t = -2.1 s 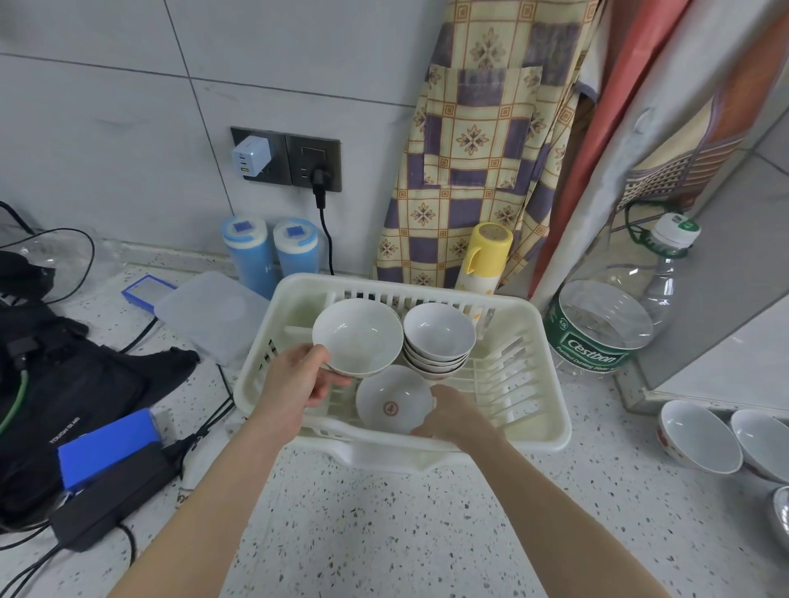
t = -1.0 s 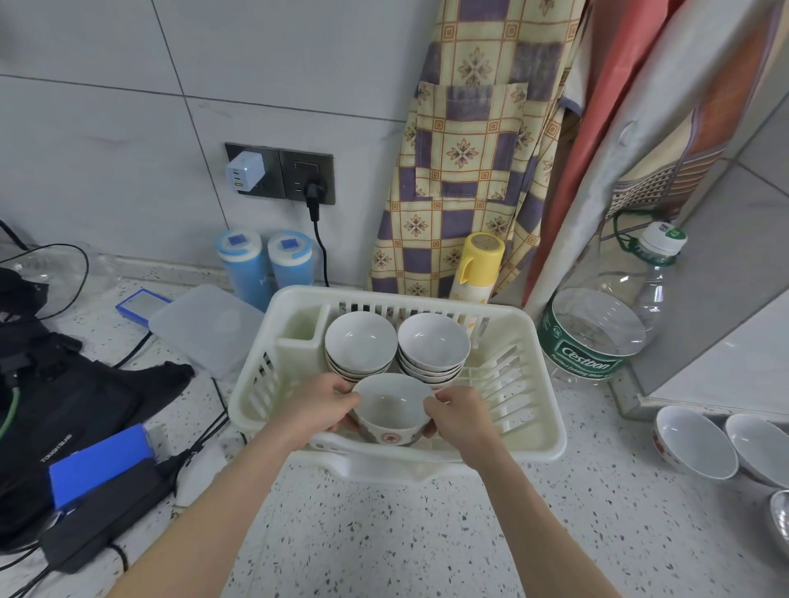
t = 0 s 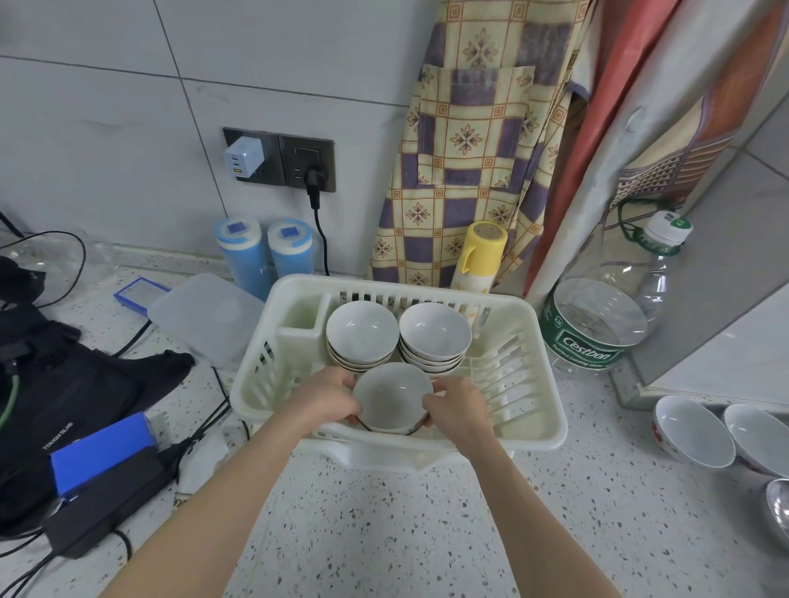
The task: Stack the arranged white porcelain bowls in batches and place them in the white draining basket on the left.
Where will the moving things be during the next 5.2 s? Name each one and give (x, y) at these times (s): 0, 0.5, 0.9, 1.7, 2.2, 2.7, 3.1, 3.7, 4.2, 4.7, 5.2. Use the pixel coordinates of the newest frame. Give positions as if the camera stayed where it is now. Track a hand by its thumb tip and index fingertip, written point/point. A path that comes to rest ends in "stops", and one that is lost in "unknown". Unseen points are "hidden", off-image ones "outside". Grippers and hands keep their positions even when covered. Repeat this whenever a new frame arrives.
white porcelain bowl: (692, 433) (692, 433) (692, 433) (692, 433) (692, 433) (694, 431) (720, 474) (749, 539) (738, 500) (501, 415) (320, 342)
white porcelain bowl: hidden hidden hidden outside outside outside outside outside outside (676, 462) (455, 363)
left hand: (357, 410)/(364, 396) (358, 413)/(354, 385) (359, 412)/(352, 386) (370, 370)/(384, 351) (681, 458)/(650, 449) (679, 459)/(667, 446) (697, 509)/(695, 491) (720, 575)/(715, 553) (703, 538)/(704, 515) (472, 462)/(478, 441) (303, 380)/(310, 366)
right hand: (431, 408)/(422, 406) (430, 413)/(414, 405) (428, 411)/(423, 409) (509, 392)/(497, 391) outside outside outside outside outside (707, 526)/(707, 512) (489, 389)/(492, 351)

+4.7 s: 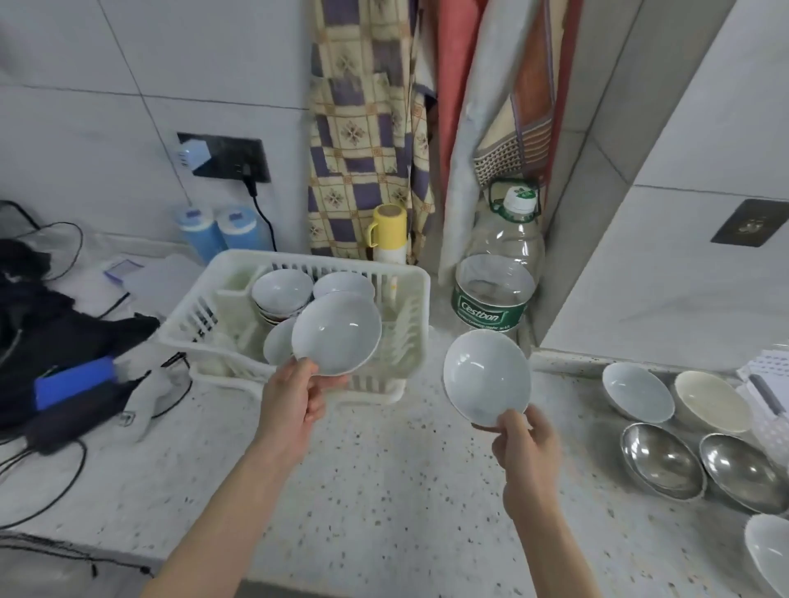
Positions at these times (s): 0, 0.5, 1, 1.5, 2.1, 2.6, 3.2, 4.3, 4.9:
white porcelain bowl: (337, 333) (218, 284) (237, 278) (256, 292) (269, 309) (290, 332) (298, 336) stops
white porcelain bowl: (487, 377) (335, 309) (299, 330) (297, 341) (301, 349) hidden hidden hidden hidden
left hand: (316, 369)/(326, 356) (204, 313)/(213, 305) (216, 302)/(222, 296) (229, 308)/(238, 301) (237, 318)/(250, 310) (261, 333)/(266, 336) (271, 338)/(273, 328) (268, 332)/(271, 326) (270, 339)/(271, 344)
right hand: (499, 423)/(495, 410) (349, 323)/(363, 298) (322, 330)/(314, 323) (318, 341)/(310, 336) (321, 339)/(322, 331) (320, 339)/(309, 334) (325, 339)/(317, 323) (323, 333)/(330, 334) (314, 347)/(326, 364)

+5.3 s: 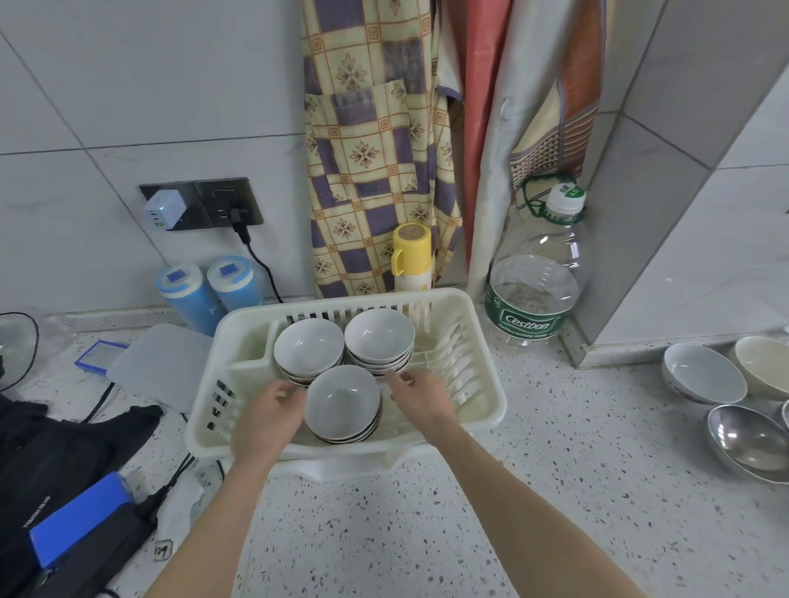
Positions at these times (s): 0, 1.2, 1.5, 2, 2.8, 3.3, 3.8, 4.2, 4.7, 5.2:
white porcelain bowl: hidden outside outside (770, 520) (607, 464) (528, 437) (350, 373) (347, 351) (324, 359) (324, 360)
white porcelain bowl: (703, 374) (703, 374) (703, 374) (703, 374) (694, 370) (634, 360) (460, 370) (436, 389) (421, 399) (417, 400)
left hand: (301, 388)/(299, 388) outside outside (760, 561)/(746, 543) (608, 504)/(595, 489) (519, 483)/(519, 465) (338, 417)/(345, 401) (332, 387)/(339, 377) (307, 391)/(316, 381) (309, 393)/(320, 387)
right hand: (389, 372)/(391, 393) outside outside outside (739, 397)/(727, 394) (673, 391)/(665, 397) (501, 377)/(509, 395) (473, 384)/(467, 384) (449, 390)/(454, 372) (450, 389)/(449, 384)

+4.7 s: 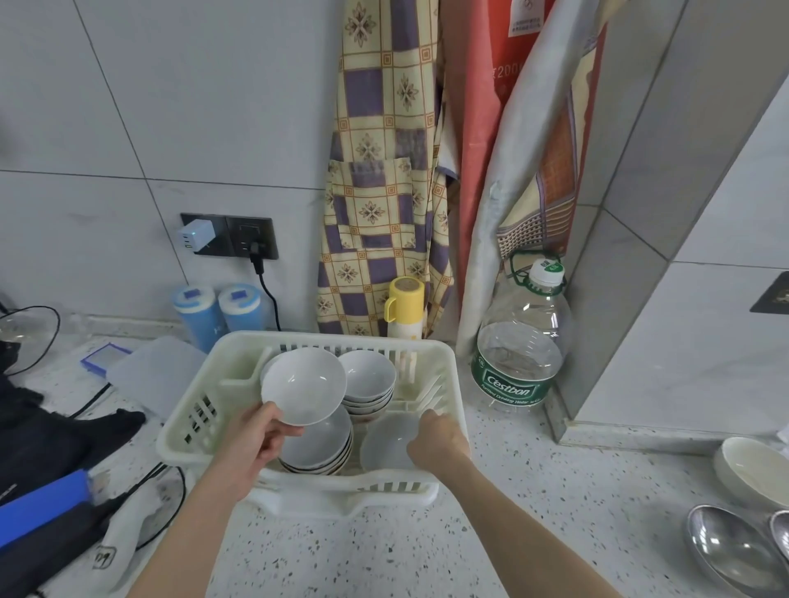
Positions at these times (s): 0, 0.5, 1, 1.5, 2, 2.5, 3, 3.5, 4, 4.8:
white porcelain bowl: (303, 386) (303, 386) (339, 410) (388, 426) (386, 431) (388, 437) (387, 439) (386, 438) (394, 441) (394, 441)
left hand: (280, 414)/(292, 406) (282, 416)/(294, 412) (305, 427)/(316, 424) (353, 434)/(360, 439) (360, 426)/(354, 413) (364, 453)/(360, 426) (365, 455)/(363, 429) (356, 461)/(356, 485) (351, 452)/(353, 450) outside
right hand: (419, 438)/(428, 422) (420, 438)/(421, 434) (421, 414)/(416, 425) (428, 423)/(424, 434) (425, 430)/(425, 443) (425, 436)/(427, 450) (426, 441)/(425, 439) (419, 430)/(425, 440) (435, 432)/(424, 424) outside

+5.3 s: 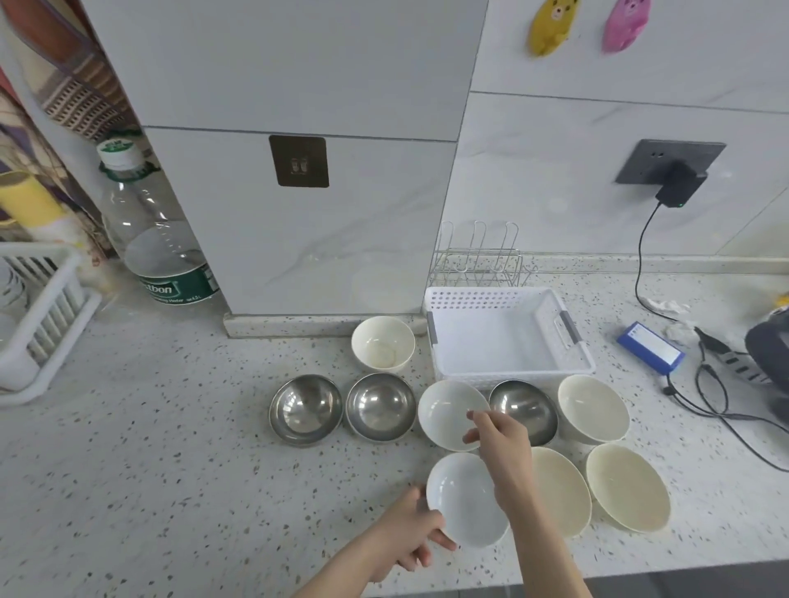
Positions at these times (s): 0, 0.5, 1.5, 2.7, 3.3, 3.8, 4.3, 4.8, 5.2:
white porcelain bowl: (467, 499) (453, 499) (308, 436) outside outside outside outside outside outside
white porcelain bowl: (451, 414) (451, 414) (455, 423) outside outside outside outside outside outside
left hand: (437, 524)/(445, 496) (415, 518)/(426, 502) (284, 470)/(300, 455) outside outside outside outside outside outside
right hand: (476, 416)/(463, 419) (495, 434)/(483, 436) (458, 461)/(452, 459) outside outside/(1, 296) outside/(11, 289) outside (1, 333)/(21, 328) outside/(13, 305)

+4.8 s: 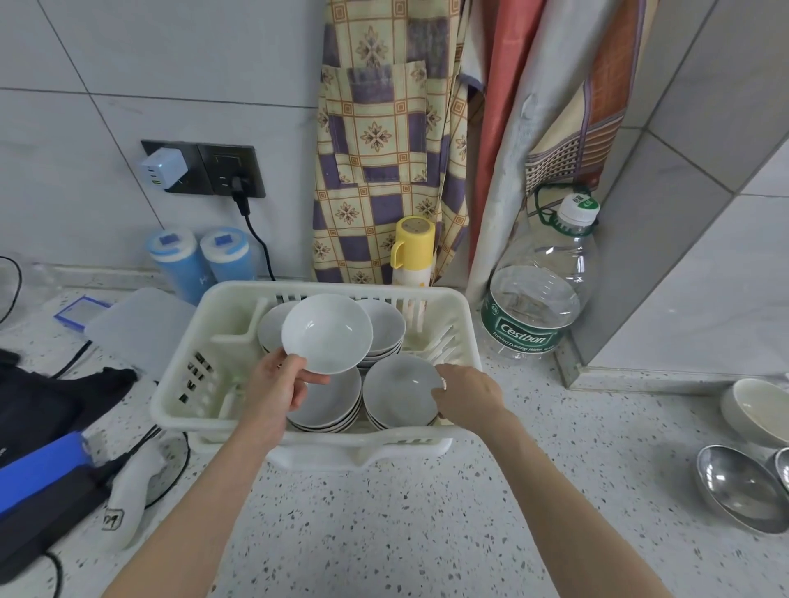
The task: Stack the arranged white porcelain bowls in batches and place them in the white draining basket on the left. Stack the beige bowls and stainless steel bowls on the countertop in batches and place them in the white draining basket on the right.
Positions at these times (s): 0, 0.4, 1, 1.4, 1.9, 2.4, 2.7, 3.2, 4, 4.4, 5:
white porcelain bowl: (327, 334) (326, 333) (393, 356) (409, 373) (407, 384) (404, 389) (405, 388) (405, 385) (405, 385) hidden hidden
left hand: (301, 362)/(312, 349) (298, 358)/(310, 356) (353, 369)/(366, 373) (373, 379)/(384, 379) (372, 387)/(378, 369) (370, 389)/(372, 360) (372, 385)/(373, 362) (448, 416)/(451, 414) outside outside outside
right hand: (441, 383)/(436, 376) (434, 365)/(442, 354) (448, 349)/(439, 344) (451, 377)/(440, 369) (449, 381)/(441, 379) (452, 385)/(456, 398) (437, 380)/(442, 378) (530, 436)/(512, 413) outside outside outside

